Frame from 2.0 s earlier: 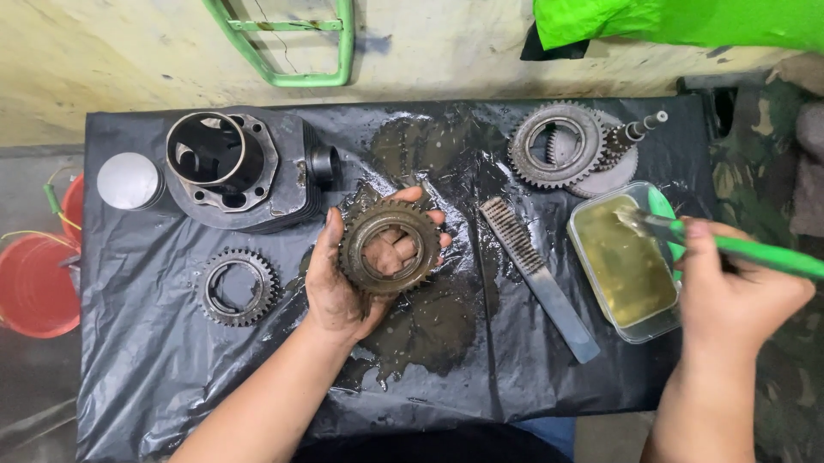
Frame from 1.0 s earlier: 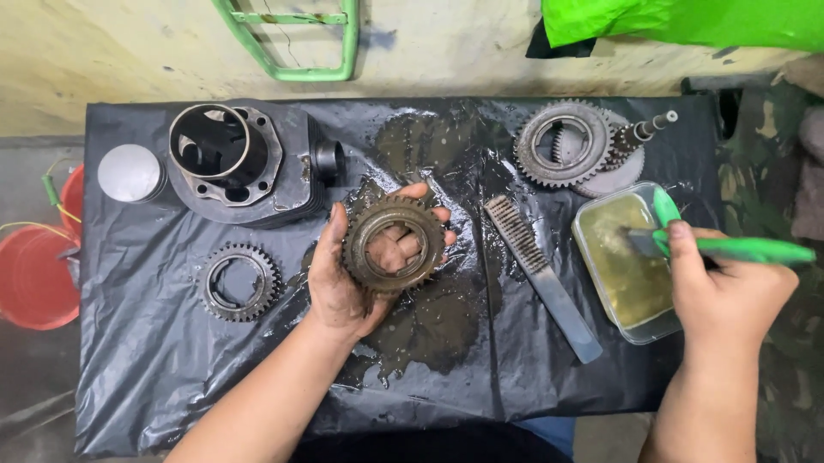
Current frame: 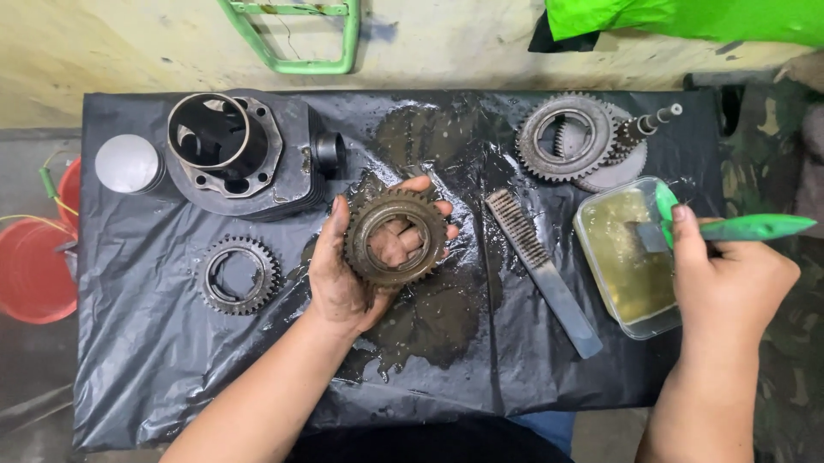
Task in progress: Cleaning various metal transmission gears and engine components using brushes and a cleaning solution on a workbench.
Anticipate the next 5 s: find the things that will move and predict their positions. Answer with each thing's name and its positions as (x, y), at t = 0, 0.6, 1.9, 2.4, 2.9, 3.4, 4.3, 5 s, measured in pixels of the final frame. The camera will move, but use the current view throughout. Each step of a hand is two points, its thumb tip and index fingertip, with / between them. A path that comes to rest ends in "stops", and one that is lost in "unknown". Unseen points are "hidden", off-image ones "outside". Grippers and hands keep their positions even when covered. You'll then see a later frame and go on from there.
small green-handled paintbrush: (708, 231) (659, 247) (714, 248) (715, 249) (721, 230) (654, 213) stops
large green-handled paintbrush with bushy bristles: (669, 210) (669, 210) (669, 210) (669, 210) (669, 210) (765, 259) (810, 256) outside
right hand: (682, 211)/(689, 230) (642, 231)/(650, 241) (698, 220)/(698, 235) (716, 226)/(707, 240) (715, 207)/(731, 230) (696, 240)/(696, 228) (708, 249)/(716, 236) outside

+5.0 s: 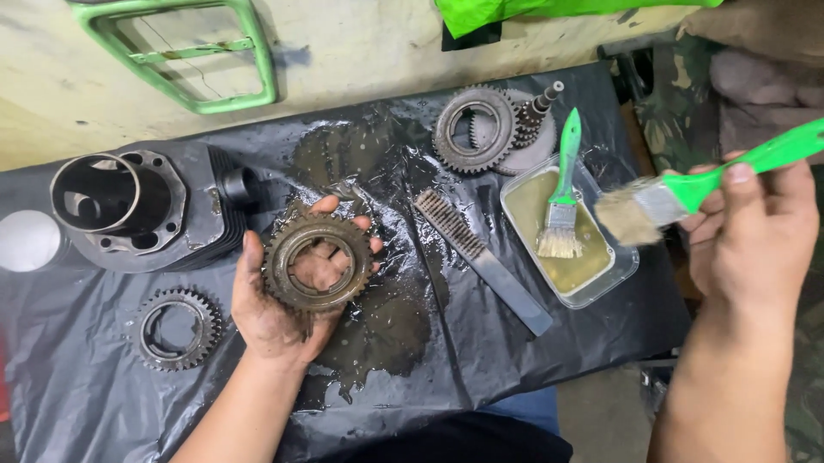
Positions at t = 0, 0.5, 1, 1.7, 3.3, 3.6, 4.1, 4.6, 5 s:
large green-handled paintbrush with bushy bristles: (715, 183) (576, 200) (532, 195) (604, 188) hidden (243, 333) (247, 310) (282, 343) (272, 354)
left hand: (248, 238)/(335, 204) (247, 236)/(334, 205) (245, 235)/(334, 203) (243, 236)/(334, 201) (243, 233)/(344, 206) (270, 232)/(360, 212) (265, 234)/(345, 205) (237, 234)/(320, 194) (239, 233)/(319, 198)
right hand: (732, 165)/(744, 159) (586, 193)/(605, 195) (569, 192)/(585, 191) (700, 169)/(713, 172) unknown

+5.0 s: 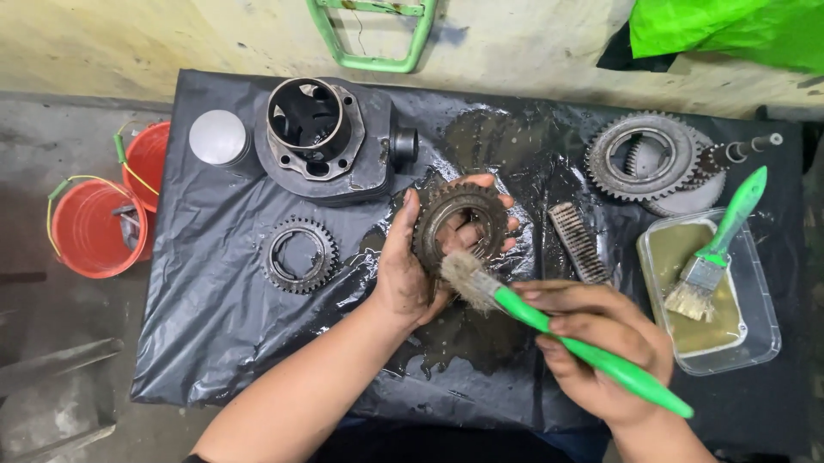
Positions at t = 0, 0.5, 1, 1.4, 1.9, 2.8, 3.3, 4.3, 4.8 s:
dirty brown ring gear: (460, 229) (457, 229) (463, 233) (466, 235) (470, 238) (461, 230) (464, 237) (476, 186) (460, 205)
large green-handled paintbrush with bushy bristles: (556, 329) (574, 299) (597, 286) (626, 277) (632, 270) (572, 325) (581, 299) (607, 271) (650, 259)
left hand: (413, 192)/(488, 182) (413, 190)/(490, 182) (420, 191)/(493, 184) (422, 191)/(495, 187) (432, 196)/(500, 192) (412, 190)/(487, 178) (436, 190)/(493, 184) (463, 183)/(502, 150) (412, 162)/(485, 138)
right hand: (556, 347)/(561, 325) (560, 322)/(573, 309) (583, 306)/(600, 292) (607, 293)/(616, 283) (625, 279)/(643, 270) (578, 337)/(578, 322) (588, 308)/(585, 292) (598, 282)/(609, 266) (663, 254)/(677, 249)

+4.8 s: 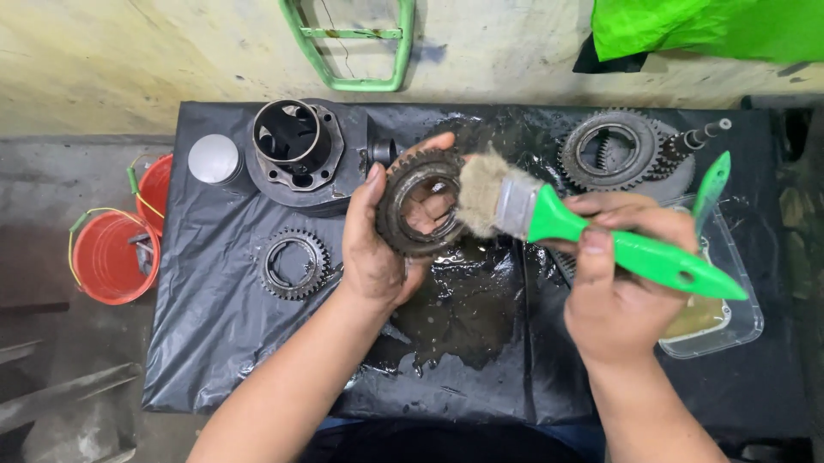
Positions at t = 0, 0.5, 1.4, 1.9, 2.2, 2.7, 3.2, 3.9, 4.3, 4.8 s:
dirty brown ring gear: (425, 203) (438, 208) (427, 219) (433, 224) (439, 234) (447, 243) (442, 245) (489, 257) (489, 252) hidden
large green-handled paintbrush with bushy bristles: (592, 238) (525, 278) (554, 267) (582, 267) (620, 246) (630, 236) (640, 249) (699, 260) stops
left hand: (377, 166)/(445, 141) (390, 181)/(454, 159) (390, 181)/(450, 163) (397, 187)/(463, 168) (407, 189)/(473, 181) (419, 197)/(482, 197) (422, 207)/(475, 194) (519, 267)/(515, 227) (511, 251)/(510, 217) (500, 261)/(516, 243)
right hand: (600, 232)/(616, 227) (536, 272)/(541, 264) (546, 255)/(552, 252) (579, 252)/(581, 250) (613, 233)/(627, 230) (620, 234)/(638, 234) (632, 246)/(646, 244) (714, 268)/(730, 252) (700, 268)/(717, 257) (713, 273)/(729, 259)

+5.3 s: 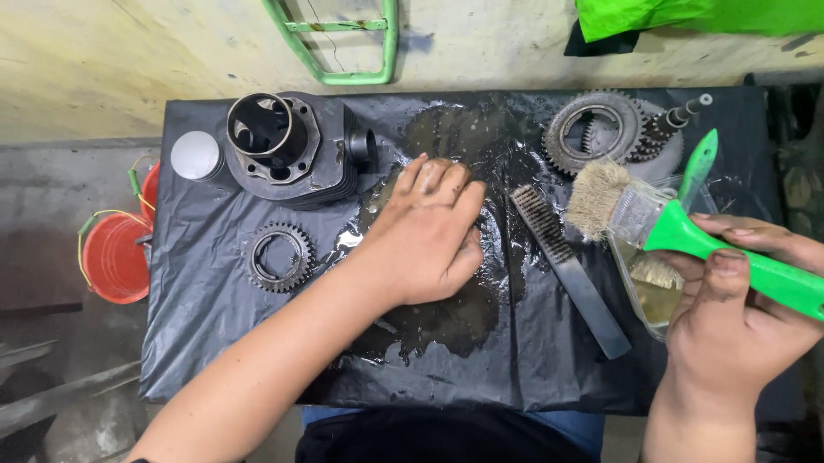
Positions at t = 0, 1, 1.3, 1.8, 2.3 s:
large green-handled paintbrush with bushy bristles: (708, 247) (623, 256) (592, 257) (511, 257) (486, 294)
left hand: (479, 238)/(473, 204) (418, 222)/(431, 191) (415, 227)/(414, 207) (401, 216)/(413, 205) (406, 220)/(398, 221)
right hand: (728, 256)/(744, 243) (619, 257)/(629, 246) (585, 260)/(598, 247) (509, 260)/(515, 250) (480, 304)/(483, 293)

